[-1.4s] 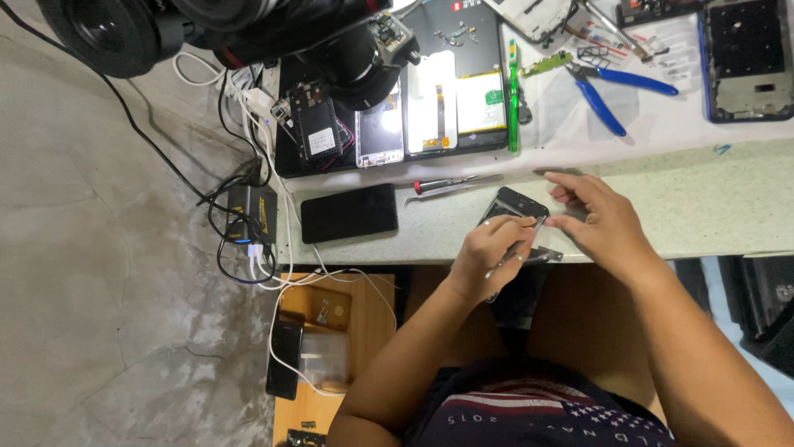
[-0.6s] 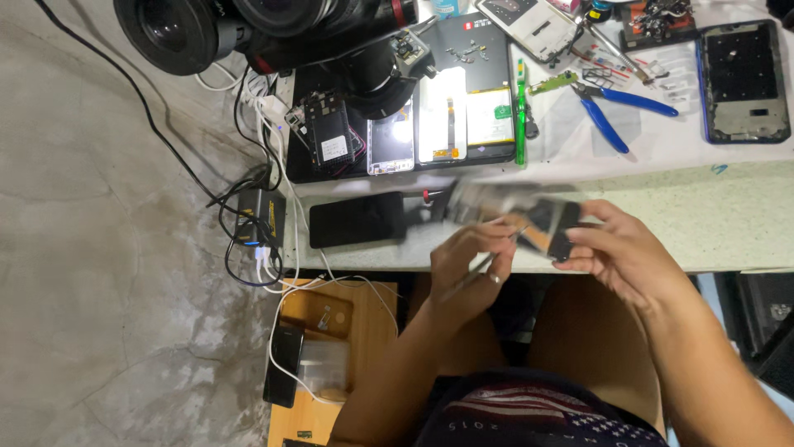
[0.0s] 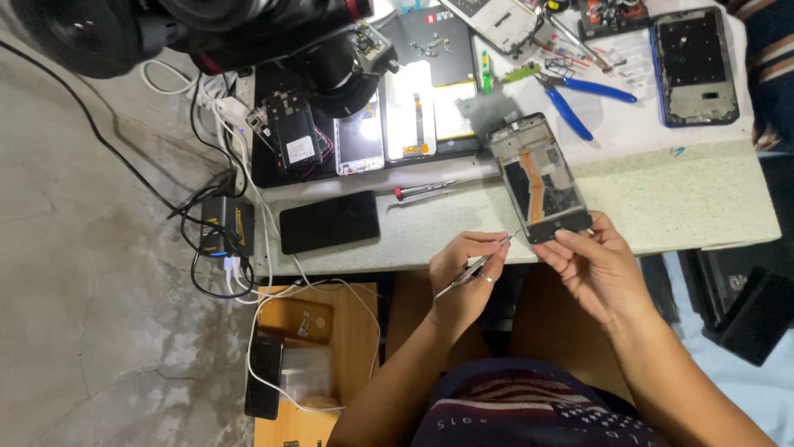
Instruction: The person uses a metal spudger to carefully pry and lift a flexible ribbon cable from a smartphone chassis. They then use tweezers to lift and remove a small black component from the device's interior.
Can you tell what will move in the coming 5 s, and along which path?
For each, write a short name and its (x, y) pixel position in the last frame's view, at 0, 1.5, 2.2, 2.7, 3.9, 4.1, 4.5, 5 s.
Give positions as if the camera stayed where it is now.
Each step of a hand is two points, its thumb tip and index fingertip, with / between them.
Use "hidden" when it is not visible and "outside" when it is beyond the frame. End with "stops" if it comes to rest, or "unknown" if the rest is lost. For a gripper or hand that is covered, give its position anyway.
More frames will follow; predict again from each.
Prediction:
smartphone chassis with orange ribbon cable: (540, 178) (501, 150) (447, 104) (404, 70) (397, 80) (398, 79) (404, 77) (531, 160)
metal spudger: (471, 269) (427, 220) (411, 232) (419, 226) (425, 229) stops
left hand: (505, 247)/(495, 247) (453, 211)/(451, 206) (427, 210)/(428, 207) (435, 209)/(435, 207) (441, 211)/(441, 209) stops
right hand: (564, 232)/(572, 218) (531, 204)/(511, 172) (480, 145)/(464, 119) (432, 102)/(413, 86) (425, 110)/(402, 89) (426, 114)/(401, 92) (432, 115)/(408, 90) (542, 220)/(531, 187)

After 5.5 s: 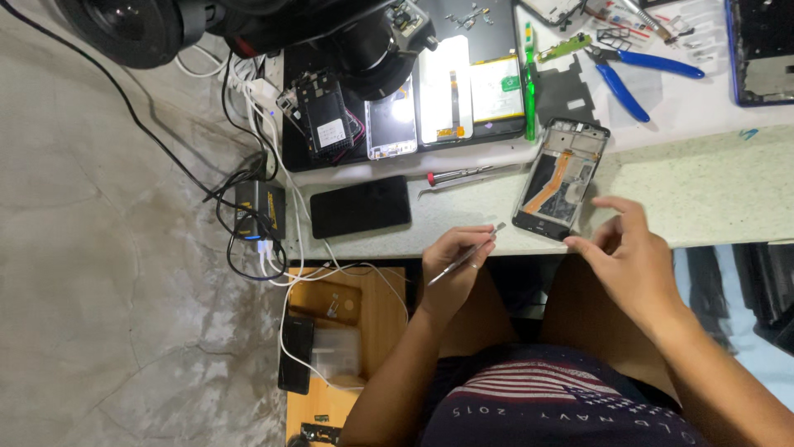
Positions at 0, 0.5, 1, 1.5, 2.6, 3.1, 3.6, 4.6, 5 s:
smartphone chassis with orange ribbon cable: (561, 179) (561, 184) (556, 194) (553, 195) (541, 197) stops
metal spudger: (465, 255) (493, 270) (488, 271) (501, 298) (493, 292) (501, 284) (540, 306) (495, 309) (471, 281)
left hand: (491, 244)/(488, 237) (520, 260)/(518, 252) (519, 265)/(516, 255) (519, 273)/(522, 268) (517, 274)/(509, 273) (523, 268)/(517, 264) (539, 278)/(535, 273) (516, 275)/(508, 279) (483, 259)/(480, 256)
right hand: (575, 245)/(603, 206) (554, 248)/(555, 227) (554, 261)/(552, 233) (558, 258)/(554, 234) (533, 254)/(530, 233) (534, 257)/(534, 235) (536, 256)/(534, 235) (532, 257)/(533, 238) (527, 259)/(538, 241)

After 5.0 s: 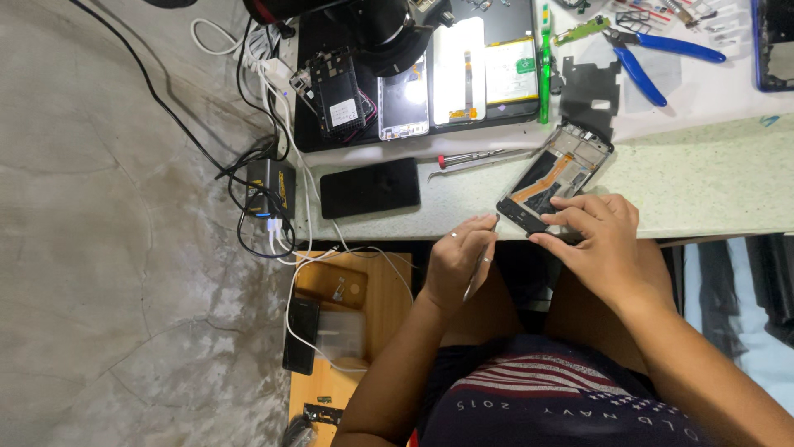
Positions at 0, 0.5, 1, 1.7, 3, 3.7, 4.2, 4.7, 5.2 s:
metal spudger: (480, 258) (470, 242) (474, 188) (500, 183) (504, 179) (517, 184) (503, 173) (510, 178) (510, 179)
left hand: (492, 237)/(490, 233) (484, 225)/(487, 222) (501, 200)/(475, 178) (525, 199)/(526, 195) (522, 198)/(507, 178) (538, 203)/(539, 198) (505, 192)/(517, 190) (513, 198)/(522, 191) (522, 195)/(526, 187)
right hand: (536, 240)/(549, 221) (536, 239)/(548, 220) (570, 239)/(573, 219) (569, 240)/(574, 221) (569, 243)/(576, 223) (566, 242)/(548, 215) (565, 236)/(531, 207) (565, 241)/(547, 206) (563, 234)/(562, 214)

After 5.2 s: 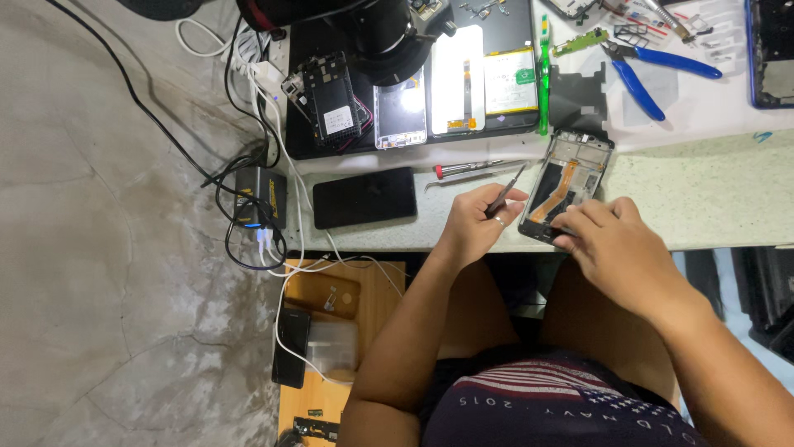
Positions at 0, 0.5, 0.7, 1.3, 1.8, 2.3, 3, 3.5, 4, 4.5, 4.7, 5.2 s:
metal spudger: (507, 191) (521, 188) (520, 189) (515, 187) (519, 186) (507, 185) (533, 230) (521, 231) (550, 249) (447, 193) (460, 182) (477, 181)
small thin black component: hidden hidden hidden (591, 207) (607, 195) (605, 195) (564, 233) (560, 237) (556, 248) (540, 216) (533, 204) (518, 173)
left hand: (520, 207)/(523, 199) (526, 218)/(524, 202) (527, 221)/(524, 202) (522, 220)/(520, 201) (525, 220)/(523, 203) (522, 208)/(520, 194) (553, 246)/(559, 233) (552, 245)/(555, 227) (545, 250)/(548, 238) (470, 186)/(453, 197) (481, 189)/(467, 185) (495, 185)/(479, 192)
right hand: (562, 247)/(560, 227) (560, 225)/(552, 215) (575, 224)/(569, 218) (591, 211)/(591, 212) (624, 187)/(618, 189) (606, 201)/(613, 201) (570, 244)/(586, 211) (570, 250)/(571, 231) (568, 254)/(567, 220) (628, 280)/(623, 273) (681, 255)/(652, 257) (641, 250)/(617, 265)

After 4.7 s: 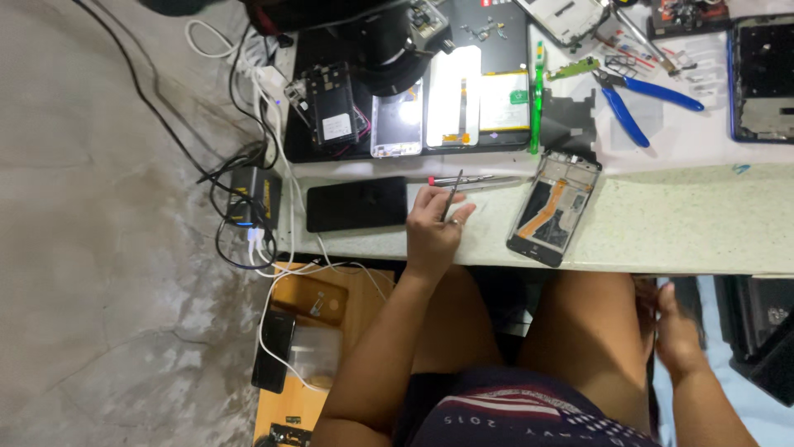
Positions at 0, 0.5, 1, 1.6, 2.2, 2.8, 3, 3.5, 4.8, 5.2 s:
smartphone chassis with orange ribbon cable: (553, 209) (553, 209) (553, 209) (553, 209) (553, 209) (553, 209) (567, 223) (557, 215) (551, 235) (551, 238)
metal spudger: (452, 196) (469, 196) (478, 196) (471, 201) (470, 201) (488, 227) (573, 269) (535, 243) (530, 202) (531, 206)
small thin black component: (527, 223) (518, 190) stops
left hand: (472, 205)/(458, 200) (486, 202)/(470, 208) (489, 199)/(476, 209) (484, 200)/(472, 210) (482, 201)/(471, 211) (512, 209)/(503, 213) (581, 279)/(565, 254) (522, 259)/(519, 243) (514, 208)/(523, 199) (512, 210)/(517, 207)
right hand: (668, 285)/(640, 285) (630, 277)/(605, 290) (603, 273)/(586, 285) (596, 277)/(584, 285) (599, 286)/(588, 289) (667, 296)/(668, 284) (615, 247)/(613, 199) (584, 251)/(584, 220) (572, 218)/(574, 211) (581, 222)/(577, 221)

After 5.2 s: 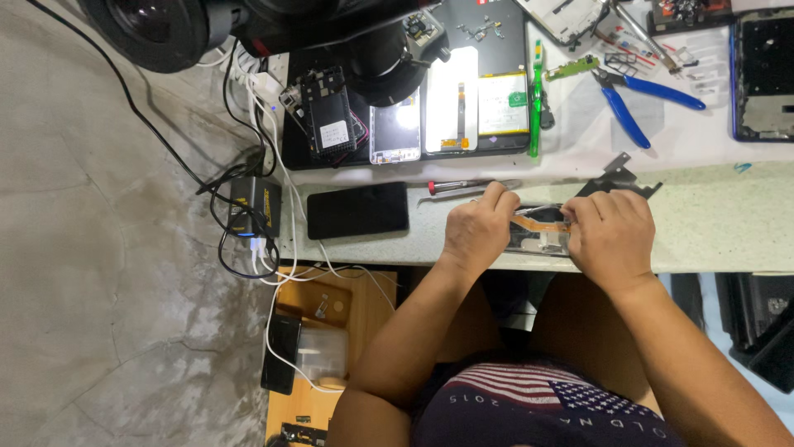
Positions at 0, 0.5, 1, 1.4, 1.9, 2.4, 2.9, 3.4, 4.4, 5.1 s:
metal spudger: (524, 202) (525, 207) (527, 209) (503, 205) (528, 247) (533, 239) (528, 215) (509, 210) (472, 199) (472, 199)
left hand: (507, 206)/(511, 203) (508, 204)/(515, 199) (512, 207)/(516, 201) (507, 206)/(511, 187) (521, 254)/(508, 247) (528, 237)/(514, 236) (525, 214)/(515, 213) (493, 212)/(483, 193) (514, 246)/(510, 236) (519, 233)/(514, 230)
right hand: (574, 215)/(570, 213) (560, 256)/(557, 249) (554, 217)/(560, 215) (554, 216)/(562, 216) (554, 214)/(562, 214) (560, 219)/(569, 218) (562, 214)/(569, 215) (556, 218)/(565, 215) (551, 224)/(562, 222) (550, 222)/(561, 220)

